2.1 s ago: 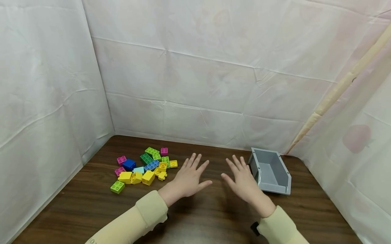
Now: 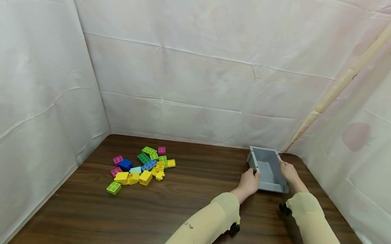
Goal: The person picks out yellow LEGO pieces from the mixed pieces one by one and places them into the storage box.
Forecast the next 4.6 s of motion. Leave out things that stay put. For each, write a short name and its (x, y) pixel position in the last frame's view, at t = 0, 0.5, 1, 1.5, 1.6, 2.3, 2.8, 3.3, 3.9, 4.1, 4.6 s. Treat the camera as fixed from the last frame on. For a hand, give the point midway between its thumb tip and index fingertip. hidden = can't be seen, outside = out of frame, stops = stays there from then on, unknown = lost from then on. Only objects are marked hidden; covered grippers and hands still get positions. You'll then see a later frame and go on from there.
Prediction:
gray plastic storage box: (268, 169) (266, 170) (263, 171) (257, 172) (255, 173) (246, 173) (239, 172) (233, 173) (225, 174) (221, 174) (214, 176)
left hand: (258, 171) (255, 174) (251, 175) (245, 175) (243, 175) (232, 176) (225, 176) (218, 177) (209, 178) (205, 179) (197, 182)
right hand: (283, 162) (281, 163) (277, 164) (271, 164) (270, 164) (261, 166) (255, 165) (247, 165) (238, 167) (235, 168) (228, 169)

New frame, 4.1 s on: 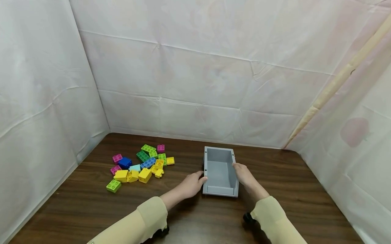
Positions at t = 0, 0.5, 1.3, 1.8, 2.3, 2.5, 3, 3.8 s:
gray plastic storage box: (220, 171) (213, 173) (203, 176) stops
left hand: (204, 176) (196, 179) (187, 183) (186, 183) (186, 182) (186, 182) (186, 182) (156, 172)
right hand: (234, 165) (227, 166) (218, 169) (217, 168) (218, 154) (216, 153) (212, 155) (212, 155)

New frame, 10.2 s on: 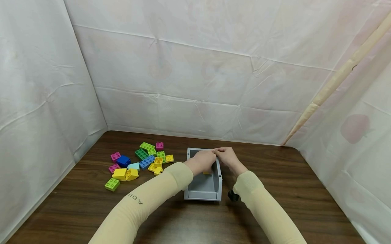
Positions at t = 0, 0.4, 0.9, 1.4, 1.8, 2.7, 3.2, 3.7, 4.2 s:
left hand: (213, 170) (211, 169) (210, 168) (214, 162) (212, 161) (197, 170) (179, 179) (156, 179) (139, 178)

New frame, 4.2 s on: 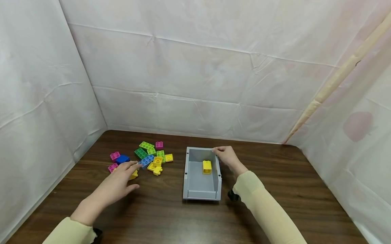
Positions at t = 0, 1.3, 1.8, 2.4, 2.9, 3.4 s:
yellow sloped LEGO brick: (134, 175) (133, 173) (134, 172) (135, 168) (138, 165) (146, 159)
left hand: (138, 177) (132, 175) (132, 175) (133, 171) (137, 167) (145, 162)

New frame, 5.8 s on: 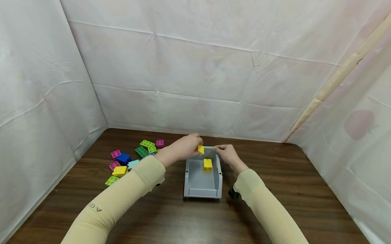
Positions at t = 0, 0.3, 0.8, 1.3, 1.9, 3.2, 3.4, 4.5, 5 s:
yellow sloped LEGO brick: hidden (201, 152) (202, 157) (200, 161) (200, 164) hidden hidden (198, 164) (198, 164)

